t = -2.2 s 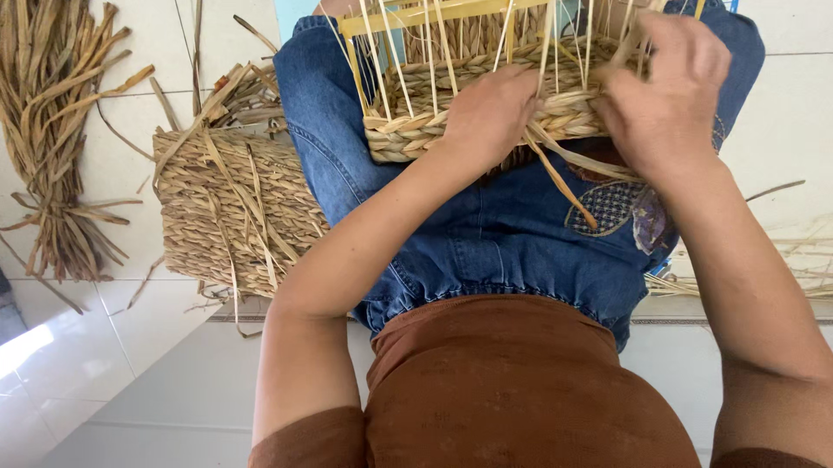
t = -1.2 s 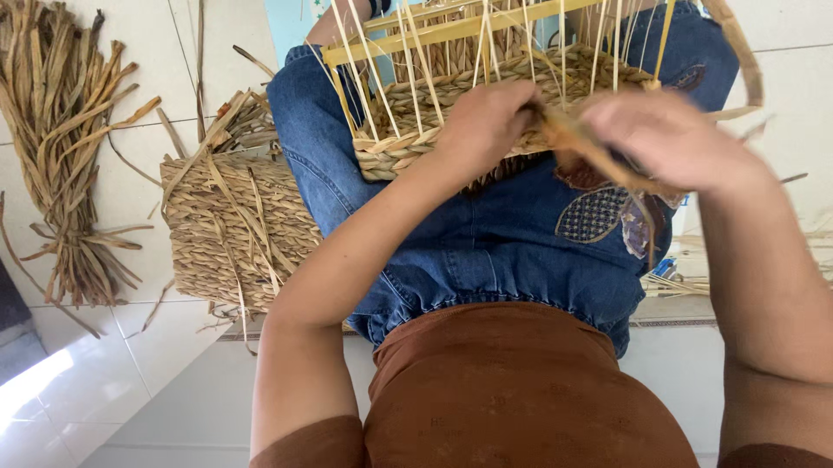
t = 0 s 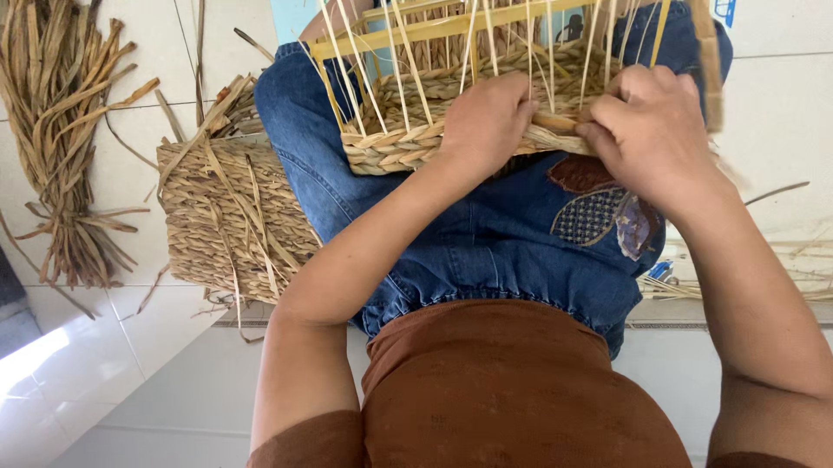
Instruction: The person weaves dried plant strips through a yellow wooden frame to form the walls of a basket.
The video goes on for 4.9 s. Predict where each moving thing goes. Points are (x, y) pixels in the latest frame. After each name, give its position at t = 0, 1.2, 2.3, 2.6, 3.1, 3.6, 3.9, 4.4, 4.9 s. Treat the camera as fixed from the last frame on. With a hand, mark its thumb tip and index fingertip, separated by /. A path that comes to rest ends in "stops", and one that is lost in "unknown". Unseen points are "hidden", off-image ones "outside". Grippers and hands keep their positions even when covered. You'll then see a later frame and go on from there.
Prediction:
woven basket with yellow frame: (492, 88) (484, 85) (482, 90) (475, 90) (477, 92) (479, 88) (474, 86) stops
dried plant weaving strands: (560, 126) (606, 106) (593, 106) (581, 96) (620, 122) (600, 116) (612, 115) (668, 121) (645, 123)
left hand: (534, 106)/(526, 109) (546, 92)/(544, 81) (572, 128)/(574, 109) (563, 105)/(562, 99) (580, 99)/(570, 88) (578, 97)/(562, 106) (585, 90)/(598, 77) (589, 108)/(591, 93) (587, 86)/(581, 72)
right hand: (578, 128)/(595, 127) (612, 176)/(586, 156) (597, 109)/(611, 129) (589, 87)/(574, 83) (828, 82)/(720, 28) (614, 112)/(636, 107) (624, 124)/(647, 127) (661, 55)/(654, 41) (730, 122)/(722, 78)

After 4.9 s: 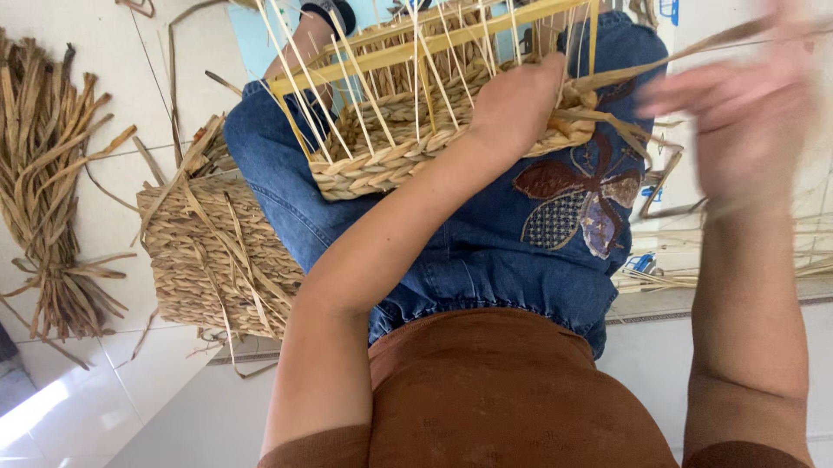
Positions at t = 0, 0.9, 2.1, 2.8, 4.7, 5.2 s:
dried plant weaving strands: (612, 120) (597, 111) (583, 55) (603, 119) hidden (626, 113)
thin dried plant strip: hidden hidden hidden hidden (201, 214) (465, 170)
left hand: (552, 87)/(545, 74) (560, 122)/(576, 101) (573, 91)/(562, 77) (579, 93)/(582, 87) (245, 226)/(232, 225) (425, 200)/(424, 183)
right hand: (678, 120)/(668, 77) (589, 136)/(604, 120) (595, 52)/(597, 31) (617, 61)/(623, 55) unknown

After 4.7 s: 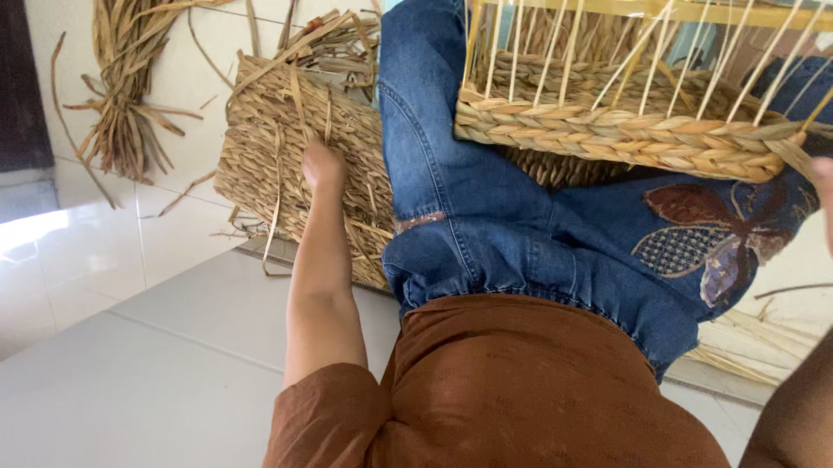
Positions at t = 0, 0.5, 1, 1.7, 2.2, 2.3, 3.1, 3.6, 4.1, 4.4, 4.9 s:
woven basket with yellow frame: hidden (666, 87) (649, 94) (603, 91) (609, 89) (609, 88) (604, 88) (617, 92) (642, 84) (624, 85) (610, 89)
dried plant weaving strands: hidden (829, 179) (829, 179) (796, 180) (816, 183) (805, 181) (795, 110) (809, 100) (727, 114) (645, 70) (494, 133)
thin dried plant strip: (299, 110) (642, 168) outside outside (752, 169) (644, 233) (604, 289) (621, 303) (640, 291) (621, 286) (677, 262)
left hand: (333, 140)/(321, 134) (585, 181)/(597, 163) (717, 133)/(730, 117) (755, 128)/(762, 124) (786, 134)/(757, 134) (772, 141)/(761, 130) (754, 123)/(750, 118) (760, 140)/(766, 96) (587, 85)/(609, 102) (542, 143)/(548, 136) (682, 187)/(675, 177)

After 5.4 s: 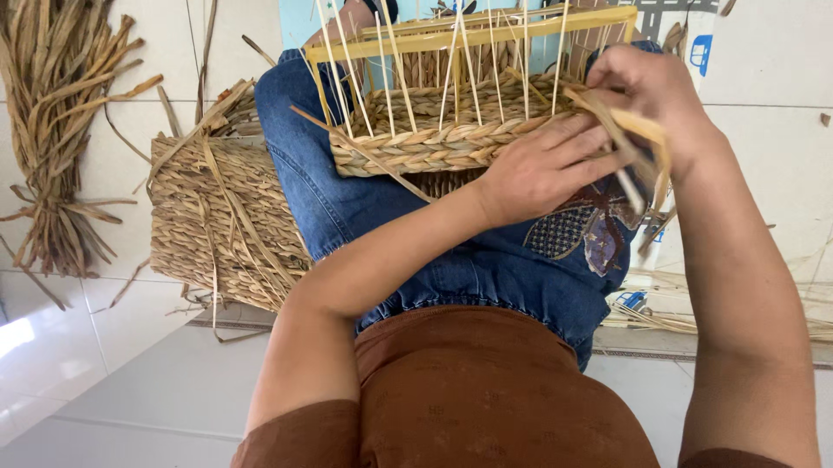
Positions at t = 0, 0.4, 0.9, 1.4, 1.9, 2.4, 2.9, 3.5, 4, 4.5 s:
woven basket with yellow frame: (469, 94) (474, 93) (469, 95) (474, 95) (475, 94) (472, 89) (466, 89) (490, 91) (470, 89) (470, 89)
dried plant weaving strands: (371, 156) (381, 159) (380, 152) (389, 120) (425, 95) (516, 26) (372, 140) (462, 128) (436, 130) (480, 118)
thin dried plant strip: (638, 137) (542, 170) (547, 170) (554, 106) (411, 126) (500, 196) (512, 179) (525, 171) (509, 172) hidden
long dried plant strip: (234, 198) (234, 198) (234, 198) (234, 198) (234, 198) (234, 198) (234, 198) (234, 198) (205, 164) (377, 161)
left hand: (600, 159)/(612, 129) (495, 69)/(427, 6) (546, 121)/(552, 105) (506, 97)/(506, 93) (523, 150)/(534, 133) (548, 89)/(565, 106) (509, 121)/(511, 106) (206, 214)/(210, 211) (229, 198)/(227, 205) (351, 192)/(356, 176)
right hand: (603, 74)/(601, 83) (583, 109)/(582, 102) (592, 100)/(593, 98) (596, 86)/(603, 84) (573, 97)/(585, 89) (575, 95)/(582, 85) (561, 88)/(561, 91) (616, 68)/(615, 56) (568, 108)/(569, 102) (445, 190)/(430, 168)

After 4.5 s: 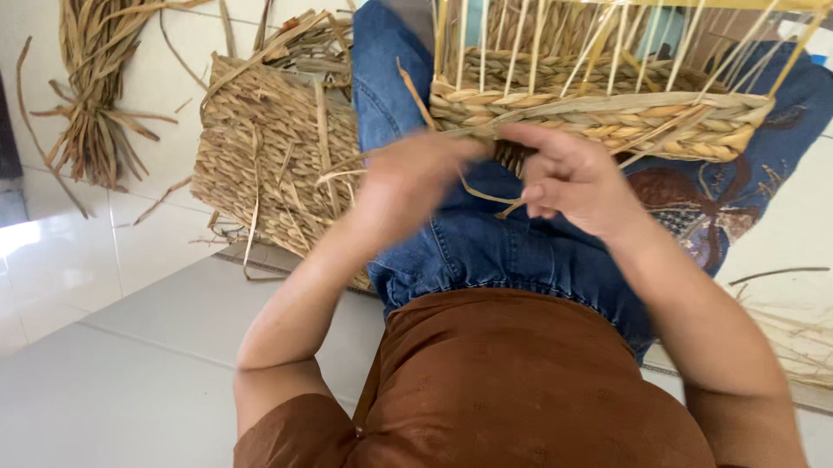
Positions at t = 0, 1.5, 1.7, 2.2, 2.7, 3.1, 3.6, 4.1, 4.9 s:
woven basket with yellow frame: (605, 75) (577, 73) (575, 76) (571, 79) (582, 78) (573, 78) (569, 69) (584, 73) (573, 67)
dried plant weaving strands: (599, 107) (455, 135) (452, 137) (446, 143) (582, 120) (461, 134) (455, 136) (584, 138) (527, 161)
long dried plant strip: (475, 133) (445, 115) (442, 113) (437, 126) (390, 127) (415, 131) (498, 72) (407, 149) (458, 195)
left hand: (438, 161)/(450, 145) (656, 110)/(664, 93) (657, 121)/(665, 94) (619, 116)/(633, 102) (575, 78)/(566, 68) (640, 100)/(651, 80) (633, 118)/(653, 105) (530, 152)/(534, 145) (310, 148)/(293, 151)
right hand: (536, 178)/(525, 151) (680, 129)/(686, 130) (688, 94)/(694, 91) (676, 84)/(683, 79) (640, 108)/(647, 98) (655, 107)/(662, 105) (629, 102)/(640, 93) (654, 85)/(646, 81) (694, 88)/(702, 73)

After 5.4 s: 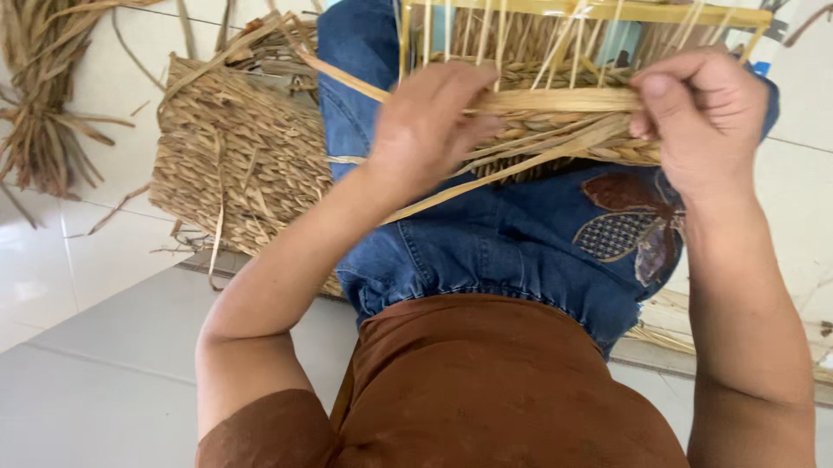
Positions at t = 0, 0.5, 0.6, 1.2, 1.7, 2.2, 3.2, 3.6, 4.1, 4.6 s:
woven basket with yellow frame: (573, 81) (566, 73) (564, 74) (563, 79) (555, 88) (568, 88) (562, 78) (556, 81) (565, 80) (565, 87)
dried plant weaving strands: (521, 164) (410, 161) (411, 162) (432, 148) (402, 156) (432, 124) (410, 136) (408, 102) (453, 110) (379, 113)
flat dried plant strip: (521, 100) (444, 113) (440, 108) (454, 113) (431, 119) (433, 123) (398, 146) (395, 103) (468, 56) (462, 49)
left hand: (499, 117)/(503, 69) (596, 119)/(595, 107) (588, 106)/(584, 101) (593, 118)/(606, 105) (577, 100)/(578, 89) (584, 124)/(599, 106) (558, 104)/(555, 93) (524, 96)/(526, 86) (553, 151)/(559, 141) (573, 94)/(578, 79)
right hand: (641, 71)/(641, 79) (645, 100)/(652, 92) (630, 117)/(638, 118) (634, 90)/(640, 96) (624, 93)/(630, 98) (588, 115)/(604, 105) (596, 98)/(600, 99) (599, 96)/(601, 95) (569, 111)/(585, 105) (586, 129)/(592, 118)

